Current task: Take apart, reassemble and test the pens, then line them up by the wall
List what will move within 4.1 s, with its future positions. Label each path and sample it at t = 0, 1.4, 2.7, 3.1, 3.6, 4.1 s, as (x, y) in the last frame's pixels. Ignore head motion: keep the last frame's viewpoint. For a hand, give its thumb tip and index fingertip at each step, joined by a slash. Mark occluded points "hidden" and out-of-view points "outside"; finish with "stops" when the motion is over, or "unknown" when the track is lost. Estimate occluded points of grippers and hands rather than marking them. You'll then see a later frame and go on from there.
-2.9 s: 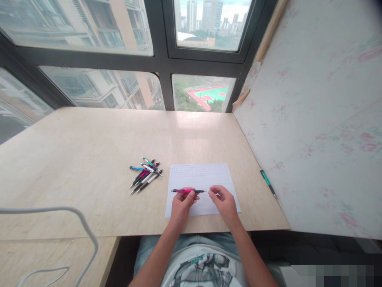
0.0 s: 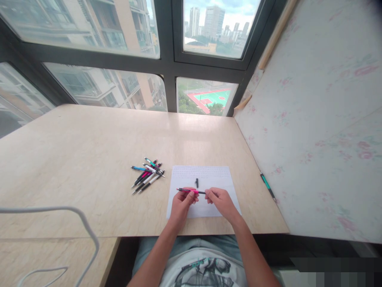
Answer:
pink pen barrel: (189, 191) (189, 192) (190, 193) (186, 191) (181, 189) (183, 189)
black pen front tube: (204, 193) (204, 193) (204, 193) (208, 191) (214, 186) (201, 183)
left hand: (194, 192)/(196, 190) (195, 194)/(196, 192) (196, 195)/(196, 192) (191, 192)/(192, 190) (187, 190)/(187, 187) (188, 190)/(189, 188)
right hand: (207, 190)/(206, 201) (208, 192)/(206, 199) (208, 191)/(207, 201) (211, 193)/(209, 192) (218, 187)/(216, 187) (211, 180)/(207, 186)

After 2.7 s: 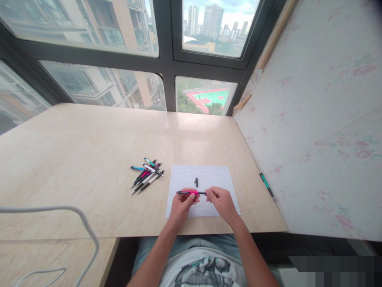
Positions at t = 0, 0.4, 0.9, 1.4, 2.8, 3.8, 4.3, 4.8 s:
pink pen barrel: (189, 193) (185, 191) (181, 189) (183, 189) (187, 190) (187, 188) (188, 189) (192, 190)
black pen front tube: (204, 193) (208, 190) (214, 186) (200, 183) stops
thin ink refill: hidden (198, 190) (199, 186) (200, 187) (202, 191) (209, 186) (205, 189) (204, 187)
left hand: (195, 195)/(196, 192) (191, 192)/(192, 190) (186, 189)/(186, 187) (188, 190)/(188, 188) (192, 191)/(192, 188) (191, 189)/(191, 187) (194, 191)/(195, 189) (196, 193)/(195, 189)
right hand: (208, 191)/(207, 200) (211, 193)/(209, 191) (218, 187)/(215, 187) (210, 180)/(206, 185) (212, 181)/(207, 188) (215, 194)/(212, 193) (209, 190)/(207, 193) (202, 190)/(201, 199)

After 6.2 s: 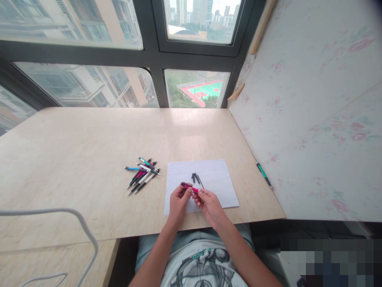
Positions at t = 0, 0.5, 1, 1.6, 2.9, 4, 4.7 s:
small pen spring: hidden (199, 188) (202, 175) (203, 176) (199, 179) (203, 175) (202, 173)
right hand: (197, 192)/(194, 193) (202, 191)/(198, 189) (210, 180)/(201, 178) (205, 181)/(201, 177) (202, 183)/(198, 180) (206, 180)/(202, 179) (204, 173)/(204, 175)

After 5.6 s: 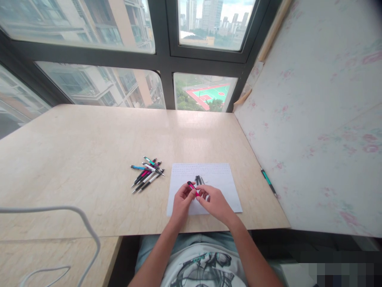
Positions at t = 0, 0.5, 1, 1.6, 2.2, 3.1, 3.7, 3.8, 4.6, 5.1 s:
pink pen barrel: (193, 188) (211, 179) (212, 183) (212, 184) (212, 184) (209, 181) (193, 189) stops
left hand: (195, 191)/(195, 184) (196, 190)/(196, 187) (195, 190)/(196, 188) (201, 200)/(201, 207) (200, 199)/(201, 205) (198, 199)/(200, 198) (195, 192)/(197, 189) stops
right hand: (199, 198)/(194, 191) (216, 186)/(216, 187) (216, 191)/(218, 195) (224, 191)/(225, 201) (222, 191)/(222, 200) (214, 188)/(213, 191) (208, 199)/(203, 194) (210, 197)/(206, 193) (211, 183)/(207, 184) (212, 186)/(207, 187)

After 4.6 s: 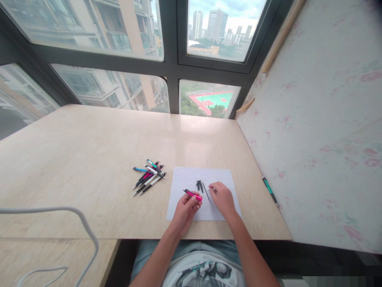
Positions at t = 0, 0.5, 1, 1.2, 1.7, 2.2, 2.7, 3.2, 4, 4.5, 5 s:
thin ink refill: (207, 192) (207, 192) (207, 192) (207, 192) (207, 192) (207, 192) (206, 190) (210, 188) (212, 199) (207, 201) (207, 202)
small pen spring: (209, 187) (210, 191) (201, 201) (202, 200) (202, 202) (207, 198) hidden hidden hidden hidden hidden
right hand: (212, 189)/(208, 189) (213, 191)/(209, 192) (202, 202)/(201, 202) (204, 203)/(199, 203) (203, 203)/(197, 203) (209, 199)/(205, 200) (214, 199)/(214, 202) (219, 193)/(216, 195) (224, 202)/(221, 202) (214, 201)/(212, 207) (213, 201)/(214, 211)

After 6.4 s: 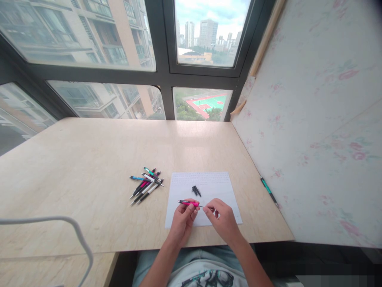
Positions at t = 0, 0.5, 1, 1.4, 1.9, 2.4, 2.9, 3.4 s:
right hand: (206, 208)/(207, 214) (206, 209)/(206, 215) (207, 208)/(208, 221) (202, 213)/(202, 216) (206, 209)/(202, 211) (204, 210)/(203, 213) (206, 194)/(200, 188) (204, 193)/(197, 189)

